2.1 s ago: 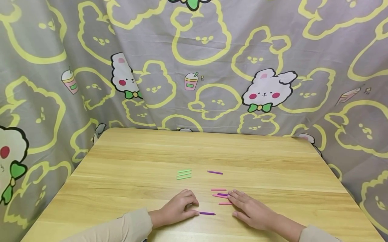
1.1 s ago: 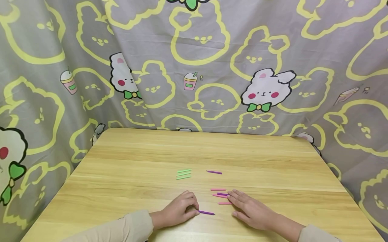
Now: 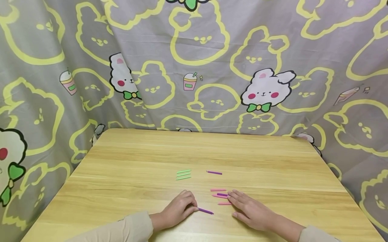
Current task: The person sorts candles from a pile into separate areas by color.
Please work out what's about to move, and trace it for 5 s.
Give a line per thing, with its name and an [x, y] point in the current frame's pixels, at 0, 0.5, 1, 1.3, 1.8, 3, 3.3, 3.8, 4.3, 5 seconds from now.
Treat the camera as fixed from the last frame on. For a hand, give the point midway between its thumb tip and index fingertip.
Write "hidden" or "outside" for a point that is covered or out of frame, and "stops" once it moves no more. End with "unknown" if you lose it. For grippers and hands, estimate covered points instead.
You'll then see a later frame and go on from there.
purple candle: [206, 211] [207, 204] [209, 194] [209, 187] [214, 179] stops
left hand: [198, 211] [199, 205] [201, 195] [202, 189] [207, 180] [209, 176] [209, 176] [210, 177] [212, 189] unknown

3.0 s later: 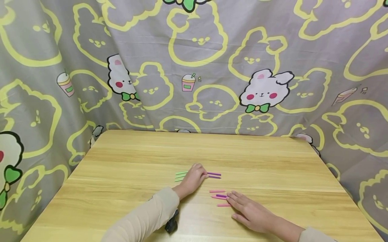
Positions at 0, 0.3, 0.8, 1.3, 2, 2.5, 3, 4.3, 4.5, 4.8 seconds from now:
left hand: [208, 177] [208, 177] [209, 178] [211, 190] unknown

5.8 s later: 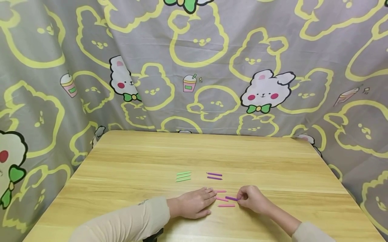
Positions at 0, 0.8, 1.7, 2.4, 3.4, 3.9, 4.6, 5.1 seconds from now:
purple candle: [232, 198] [226, 187] [215, 180] stops
right hand: [239, 204] [232, 191] [221, 185] [219, 184] [228, 184] [229, 199] [229, 209] [231, 211]

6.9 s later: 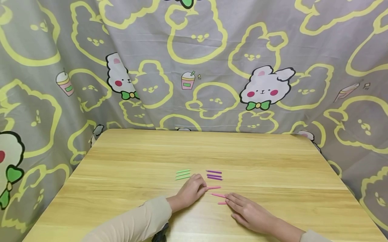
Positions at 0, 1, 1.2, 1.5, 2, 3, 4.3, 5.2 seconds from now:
pink candle: [213, 188] [197, 191] [195, 193] [195, 193] [195, 194] hidden hidden hidden
left hand: [207, 190] [191, 194] [189, 196] [188, 197] [188, 197] [211, 195] [214, 196] [214, 196]

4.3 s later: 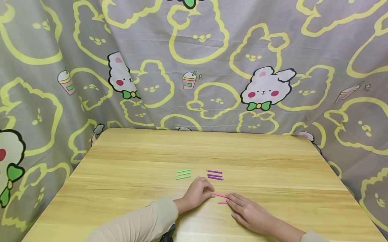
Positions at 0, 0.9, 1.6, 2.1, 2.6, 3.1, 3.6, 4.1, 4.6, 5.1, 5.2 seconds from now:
pink candle: [220, 195] [221, 195] [216, 190] [211, 188] [203, 196] [199, 197] stops
left hand: [215, 196] [215, 196] [210, 190] [205, 190] [196, 198] [193, 201] [191, 201] [191, 199] [188, 202] unknown

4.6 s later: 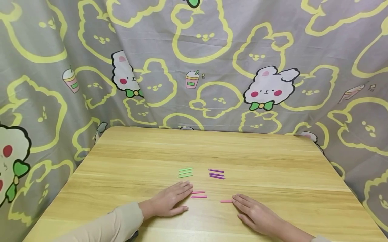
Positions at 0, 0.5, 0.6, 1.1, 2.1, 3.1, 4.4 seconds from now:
pink candle: [227, 201] [227, 201] [227, 201] [228, 201] [227, 202] [205, 202] [198, 202]
right hand: [235, 209] [236, 204] [235, 204] [234, 205] [231, 207] [209, 205] [203, 204]

